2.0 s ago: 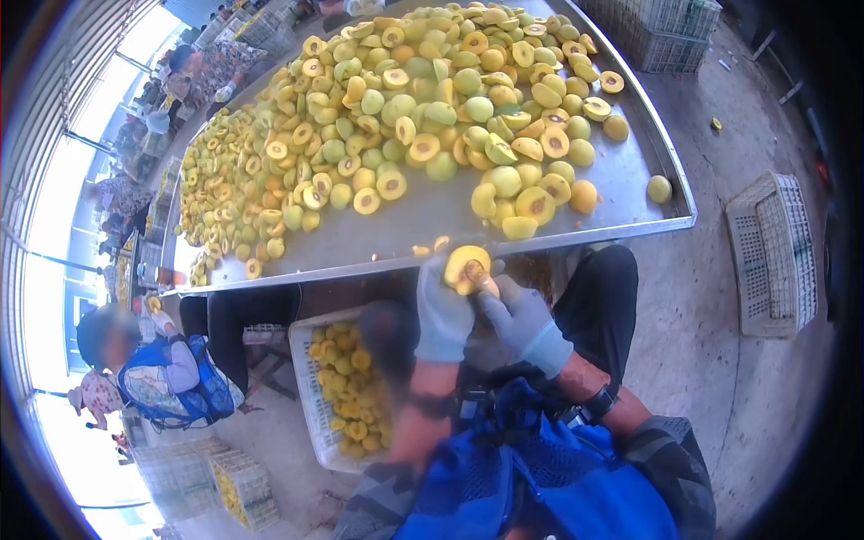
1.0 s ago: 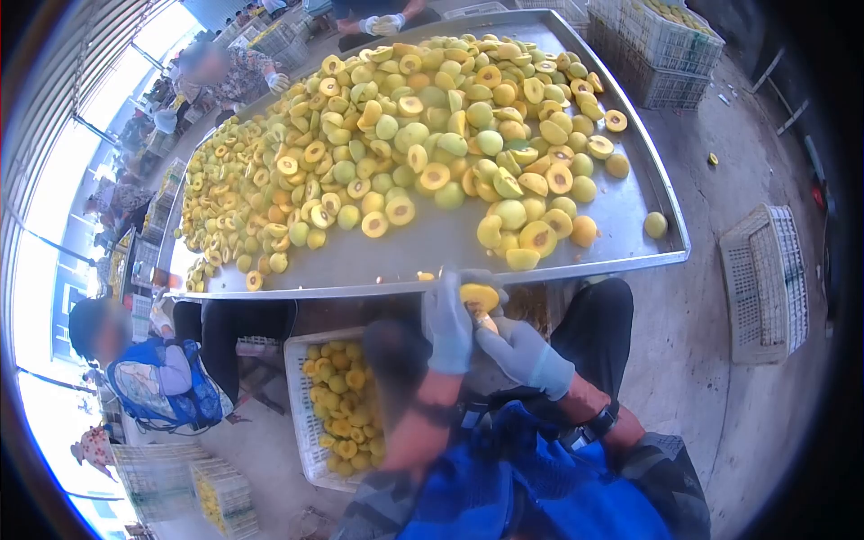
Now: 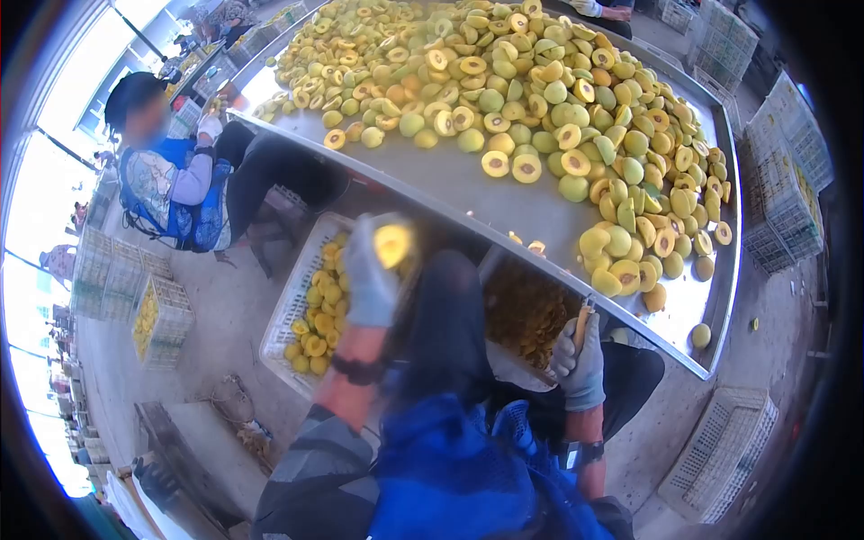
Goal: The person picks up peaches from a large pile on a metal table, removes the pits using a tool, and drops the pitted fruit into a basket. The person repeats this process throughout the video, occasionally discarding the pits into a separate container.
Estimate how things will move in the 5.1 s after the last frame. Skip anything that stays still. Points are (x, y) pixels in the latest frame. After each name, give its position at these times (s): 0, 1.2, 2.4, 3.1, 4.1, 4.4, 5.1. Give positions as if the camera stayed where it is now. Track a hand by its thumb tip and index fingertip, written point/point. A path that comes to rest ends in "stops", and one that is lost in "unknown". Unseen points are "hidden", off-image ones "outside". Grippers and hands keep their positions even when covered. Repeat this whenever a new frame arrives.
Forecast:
pitting tool with wooden handle: (583, 323) (550, 303) (582, 260) (589, 272) (585, 299) (574, 310) (570, 316)
yellow peach half: (495, 165) (501, 159) (577, 237) (587, 242) (583, 277) (601, 284) (402, 231)
left hand: (395, 245)/(390, 218) (512, 156)/(502, 159) (583, 229)/(583, 222) (580, 213)/(597, 229) (579, 271)/(590, 259) (609, 254)/(614, 275) (403, 215)/(400, 200)
right hand: (598, 315)/(571, 329) (554, 305)/(536, 320) (580, 265)/(573, 275) (583, 274)/(567, 289) (587, 300)/(576, 344) (587, 312)/(561, 336) (567, 322)/(546, 332)

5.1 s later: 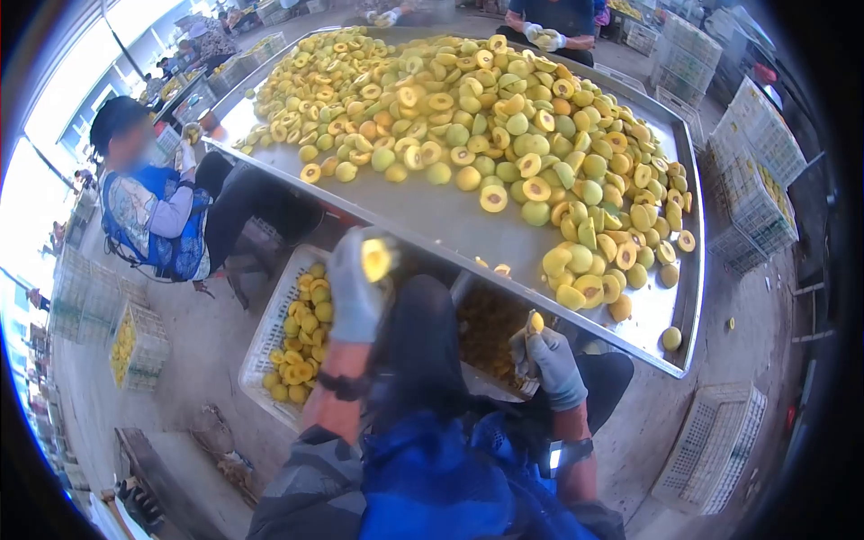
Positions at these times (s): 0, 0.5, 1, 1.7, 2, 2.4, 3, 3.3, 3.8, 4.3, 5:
pitting tool with wooden handle: (535, 328) (528, 321) (530, 318) (529, 322) (547, 310) (547, 289) (548, 276) (548, 279) (545, 285) (543, 294) (550, 297)
yellow peach half: (493, 198) (493, 198) (498, 197) (507, 210) (512, 235) (521, 255) (540, 256) (546, 260) (551, 260) (552, 268) (564, 272)
left hand: (377, 244)/(374, 231) (371, 251)/(369, 246) (507, 196)/(486, 195) (512, 207)/(511, 207) (525, 245)/(525, 235) (528, 267)/(529, 243) (531, 234)/(550, 238) (550, 250)/(558, 244) (549, 242)/(561, 249) (543, 239)/(563, 253) (558, 239)/(571, 263)
right hand: (532, 334)/(514, 345) (531, 319)/(519, 340) (534, 318)/(521, 335) (534, 324)/(519, 336) (550, 313)/(532, 313) (543, 305)/(539, 292) (548, 283)/(542, 286) (546, 285)/(539, 288) (532, 303)/(535, 288) (512, 344)/(525, 300) (527, 339)/(522, 321)

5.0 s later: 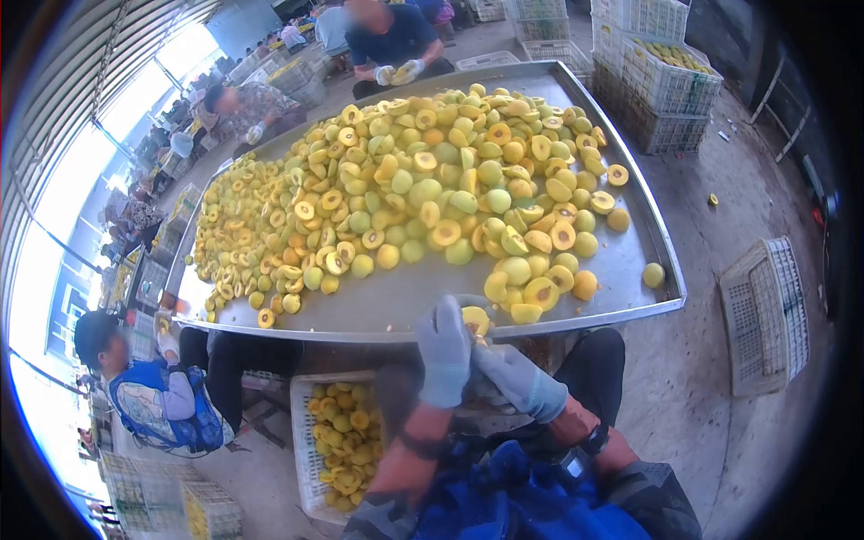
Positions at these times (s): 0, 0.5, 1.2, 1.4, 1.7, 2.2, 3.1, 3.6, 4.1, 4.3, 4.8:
pitting tool with wooden handle: (481, 343) (472, 363) (495, 364) (499, 364) (495, 349) (507, 350) (498, 321) (500, 324) (502, 330) (504, 329) (495, 341)
yellow peach half: (474, 321) (482, 342) (411, 340) (325, 378) hidden hidden hidden hidden hidden hidden hidden
large yellow peach half: (497, 286) (497, 286) (497, 286) (497, 286) (497, 286) (499, 282) (472, 304) (483, 307) (491, 309) (495, 307) (502, 324)
left hand: (450, 298)/(478, 307) (471, 313)/(495, 336) (402, 326)/(410, 322) (311, 358)/(323, 358) (324, 356)/(317, 349) (513, 286)/(493, 275) (446, 289)/(473, 281) (458, 293)/(480, 283) (464, 290)/(492, 283) (484, 295)/(501, 287) (492, 299)/(513, 307)
right hand: (476, 391)/(466, 376) (474, 367)/(477, 389) (499, 344)/(498, 382) (502, 349)/(498, 382) (497, 346)/(493, 375) (508, 348)/(503, 374) (494, 325)/(488, 339) (495, 329)/(491, 338) (493, 334)/(492, 350) (496, 334)/(489, 359) (494, 344)/(504, 376)

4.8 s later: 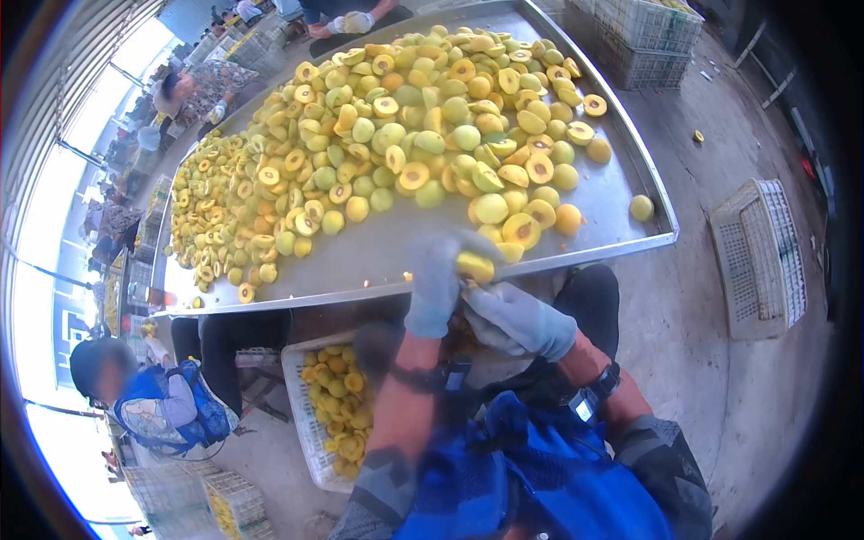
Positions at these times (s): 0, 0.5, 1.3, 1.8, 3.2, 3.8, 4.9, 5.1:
pitting tool with wooden handle: (470, 286) (476, 309) (488, 320) (488, 321) (455, 297) (448, 310) (472, 328) (484, 325)
large yellow peach half: (474, 266) (370, 290) hidden hidden hidden hidden hidden hidden
yellow-green peach half: (509, 251) (509, 251) (521, 235) (518, 231) (429, 286) (428, 291) (460, 293) (450, 286)
left hand: (459, 238)/(486, 246) (379, 288)/(363, 267) (535, 246)/(504, 238) (523, 238)/(501, 223) (399, 282)/(422, 259) (405, 278)/(422, 268) (428, 260)/(473, 273) (442, 265)/(458, 266)
right hand: (469, 290)/(484, 325) (483, 306)/(501, 340) (484, 325)/(492, 335) (490, 324)/(501, 334) (453, 307)/(457, 310) (442, 316)/(449, 331) (479, 311)/(492, 346) (492, 307)/(496, 346)

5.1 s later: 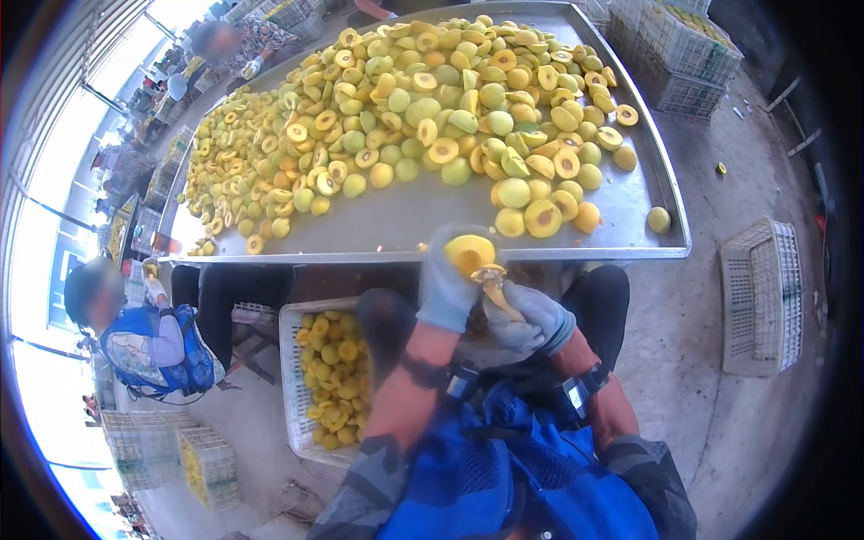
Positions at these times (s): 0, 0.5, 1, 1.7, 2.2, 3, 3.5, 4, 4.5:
pitting tool with wooden handle: (498, 297) (485, 289) (488, 292) (490, 293) (447, 257) (476, 250) (474, 248) (471, 251) (473, 256)
yellow-green peach half: (470, 254) (286, 331) hidden hidden hidden hidden hidden hidden hidden
yellow peach half: (509, 221) (509, 221) (509, 221) (483, 208) (436, 227) (456, 238) (462, 234) stops
left hand: (466, 230)/(480, 236) (272, 316)/(278, 318) (468, 225)/(468, 213) (486, 215)/(485, 204) (464, 243)/(445, 218) (447, 227)/(457, 216) (468, 226)/(462, 209) (423, 213)/(459, 210) (421, 205)/(469, 214)
right hand: (508, 280)/(507, 320) (491, 285)/(484, 310) (488, 291)/(490, 316) (491, 295)/(491, 311) (444, 276)/(441, 268) (476, 255)/(478, 264) (476, 254)/(476, 263) (471, 257)/(473, 265) (470, 261)/(461, 274)

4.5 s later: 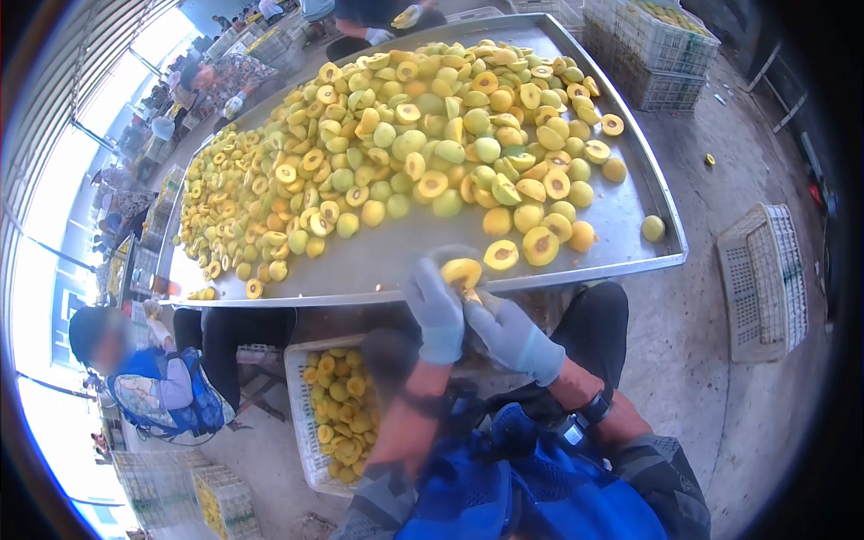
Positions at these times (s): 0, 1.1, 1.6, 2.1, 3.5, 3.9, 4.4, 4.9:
pitting tool with wooden handle: (471, 297) (494, 313) (501, 317) (498, 315) (490, 283) (487, 289) (487, 299) (484, 307)
yellow peach half: (460, 274) (477, 276) (375, 312) hidden hidden hidden hidden hidden
yellow-green peach half: (501, 255) (501, 255) (501, 255) (501, 255) (460, 275) (466, 279) (470, 282) (470, 287)
left hand: (415, 252)/(463, 256) (482, 260)/(483, 255) (382, 304)/(372, 290) (339, 331)/(336, 327) (463, 282)/(458, 257) (462, 273)/(468, 259) (445, 266)/(472, 262) (446, 274)/(473, 267)
right hand: (468, 303)/(460, 315) (501, 291)/(496, 330) (501, 319)/(502, 339) (500, 318)/(498, 339) (488, 287)/(485, 299) (481, 297)/(479, 305) (477, 309)/(480, 310) (474, 321)/(477, 328)

